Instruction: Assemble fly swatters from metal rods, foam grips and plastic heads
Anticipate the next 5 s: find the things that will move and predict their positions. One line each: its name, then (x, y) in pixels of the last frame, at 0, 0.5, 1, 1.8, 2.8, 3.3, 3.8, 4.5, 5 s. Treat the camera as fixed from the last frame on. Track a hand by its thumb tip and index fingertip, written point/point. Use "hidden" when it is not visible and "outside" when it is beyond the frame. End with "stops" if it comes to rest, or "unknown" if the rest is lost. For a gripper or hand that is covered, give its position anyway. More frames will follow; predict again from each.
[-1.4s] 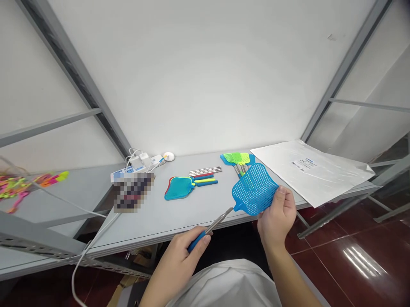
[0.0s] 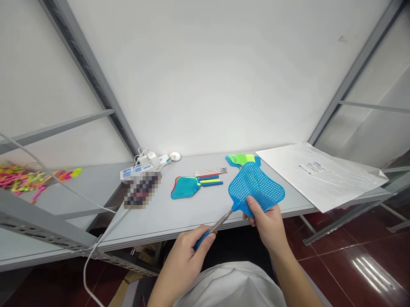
metal telescopic rod with blue grip: (213, 229) (213, 235) (217, 238) (162, 226) (172, 227) (178, 226) (201, 223) (189, 224) (205, 225)
blue plastic swatter head: (256, 189) (256, 189) (260, 194) (306, 187) (336, 188) (335, 174) (346, 184) (319, 194) (295, 221)
left hand: (215, 235)/(219, 238) (217, 238)/(221, 250) (209, 251)/(218, 237) (119, 233)/(131, 231) unknown
right hand: (247, 197)/(249, 209) (245, 203)/(250, 215) (232, 213)/(236, 224) (272, 187)/(277, 205) (256, 193)/(259, 215) (269, 184)/(268, 201) (256, 200)/(234, 207) (301, 184)/(273, 177) (264, 205)/(242, 192)

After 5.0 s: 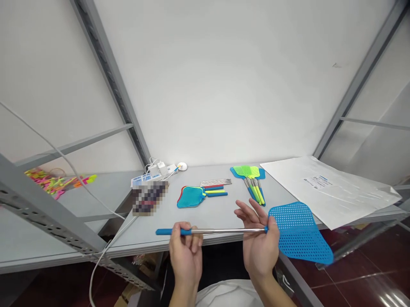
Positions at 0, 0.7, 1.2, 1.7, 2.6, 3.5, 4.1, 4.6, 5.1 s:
metal telescopic rod with blue grip: (211, 231) (243, 213) (268, 185) (256, 185) (257, 189) stops
blue plastic swatter head: (299, 232) (303, 201) (258, 166) (246, 166) (248, 171) stops
blue foam grip: (218, 194) (218, 194) (218, 194) (218, 194) (218, 194) (218, 194) (224, 208) (203, 227) (198, 234)
metal telescopic rod: hidden hidden hidden hidden hidden (215, 173) (246, 180) (227, 222) (229, 227)
left hand: (183, 223)/(192, 232) (207, 222)/(211, 213) (198, 200)/(200, 197) (201, 203)/(205, 202) (203, 204)/(206, 203) (209, 205)/(210, 201) (221, 207)/(222, 205) (193, 225)/(199, 227) (195, 229)/(198, 237)
right hand: (268, 215)/(247, 202) (248, 205)/(235, 206) (261, 179)/(264, 179) (252, 182)/(254, 180) (250, 180)/(252, 177) (218, 173)/(217, 174) (249, 185)/(247, 181) (238, 224)/(226, 220) (239, 231)/(226, 227)

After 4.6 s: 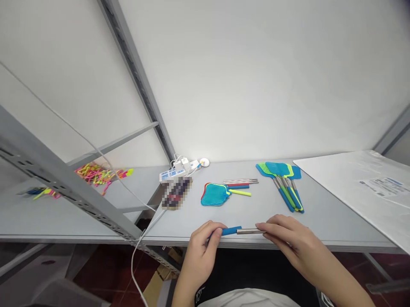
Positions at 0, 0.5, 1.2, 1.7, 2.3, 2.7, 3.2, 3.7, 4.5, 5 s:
blue plastic swatter head: (215, 195) (215, 195) (215, 195) (215, 195) (215, 195) (215, 195) (214, 199) (228, 185) (311, 207) (310, 209)
blue foam grip: (229, 231) (224, 239) (212, 246) (208, 257) (198, 241) (179, 232) (185, 234) (192, 238) (239, 255) (238, 259)
metal telescopic rod: (258, 231) (260, 238) (250, 247) (235, 257) (210, 222) (183, 205) (192, 207) (203, 209) (261, 232) (263, 239)
left hand: (218, 230)/(225, 232) (220, 234)/(224, 243) (202, 234)/(212, 236) (188, 231)/(211, 239) (205, 234)/(207, 233) (183, 221)/(187, 227) (188, 221)/(193, 227) (197, 226)/(202, 232) (250, 252)/(254, 254) (253, 257)/(255, 254)
right hand: (271, 236)/(257, 229) (273, 245)/(257, 237) (259, 255)/(255, 255) (241, 258)/(241, 268) (209, 223)/(206, 216) (204, 212)/(208, 184) (206, 208)/(210, 189) (219, 194)/(233, 169) (309, 204)/(307, 184) (308, 205)/(305, 183)

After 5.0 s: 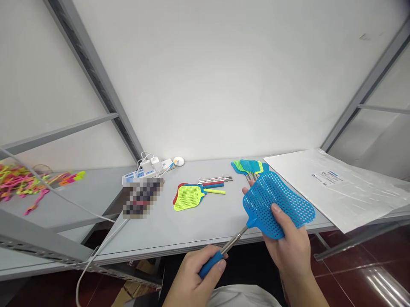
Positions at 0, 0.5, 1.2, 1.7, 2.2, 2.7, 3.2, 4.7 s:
blue plastic swatter head: (275, 205) (270, 214) (278, 213) (277, 210) (327, 200) (318, 210) (320, 214) (399, 204)
blue foam grip: (210, 264) (204, 270) (210, 270) (215, 269) (167, 270) (148, 265) (135, 271) (111, 267)
metal telescopic rod: (234, 240) (227, 250) (232, 254) (234, 251) (236, 237) (228, 236) (223, 238) (244, 229)
left hand: (224, 261)/(227, 256) (217, 261)/(218, 254) (219, 264)/(223, 258) (220, 264)/(225, 252) (177, 269)/(180, 256) (192, 238)/(201, 237) (196, 241)/(203, 238) (166, 237)/(176, 237)
right hand: (273, 203)/(272, 181) (262, 215)/(247, 199) (268, 219)/(249, 206) (241, 237)/(228, 246) (293, 206)/(275, 216) (244, 228)/(236, 232) (247, 225)/(239, 230) (262, 219)/(252, 221)

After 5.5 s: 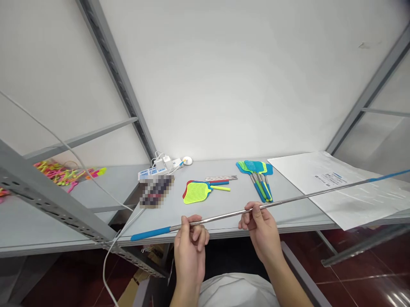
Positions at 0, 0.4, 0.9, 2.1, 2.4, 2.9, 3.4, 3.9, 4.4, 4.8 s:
blue plastic swatter head: (392, 175) (385, 178) (377, 172) (375, 174) (387, 165) (353, 153) (382, 124) (368, 166) (347, 151) (351, 166)
blue foam grip: (151, 234) (157, 232) (176, 232) (176, 228) (180, 235) (204, 239) (214, 234) (188, 238) (208, 238) (196, 241)
metal telescopic rod: (264, 206) (275, 202) (281, 202) (274, 202) (277, 201) (277, 197) (288, 187) (269, 207) (270, 201) (265, 209)
left hand: (181, 216)/(196, 217) (180, 216)/(195, 218) (152, 221)/(166, 232) (158, 221)/(164, 226) (157, 221)/(166, 226) (187, 223)/(196, 232) (220, 227)/(222, 230) (201, 230)/(198, 235) (222, 236)/(220, 234) (211, 240)/(211, 239)
right hand: (260, 202)/(250, 205) (271, 200)/(263, 203) (285, 194)/(278, 199) (281, 193)/(273, 201) (280, 193)/(275, 202) (256, 202)/(249, 215) (241, 212)/(227, 214) (250, 213)/(246, 216) (234, 220)/(230, 221) (240, 220)/(237, 223)

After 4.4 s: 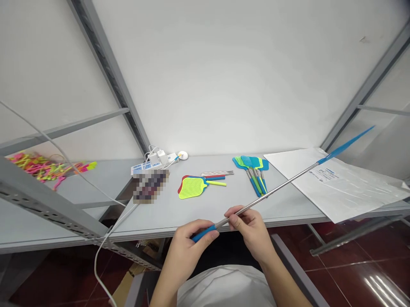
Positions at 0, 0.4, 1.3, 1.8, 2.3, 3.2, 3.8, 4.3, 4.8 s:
blue plastic swatter head: (345, 146) (348, 161) (320, 180) (290, 186) (267, 193) (266, 189) (268, 146) (254, 158) (254, 158)
blue foam grip: (202, 234) (191, 236) (180, 238) (188, 236) (205, 237) (215, 231) (274, 183) (265, 181) (264, 188)
metal telescopic rod: (266, 196) (261, 204) (244, 212) (233, 216) (230, 220) (234, 217) (272, 168) (261, 171) (260, 173)
left hand: (217, 231)/(215, 229) (206, 235)/(206, 235) (195, 236)/(196, 236) (200, 232)/(198, 232) (218, 230)/(220, 230) (220, 224)/(224, 227) (222, 191)/(225, 190) (209, 187)/(215, 185) (209, 186)/(214, 185)
right hand: (229, 215)/(225, 216) (235, 215)/(232, 218) (296, 188)/(278, 187) (264, 197)/(253, 201) (236, 211)/(224, 212) (254, 197)/(240, 196) (269, 174)/(270, 171) (262, 174)/(263, 171) (260, 173)/(261, 173)

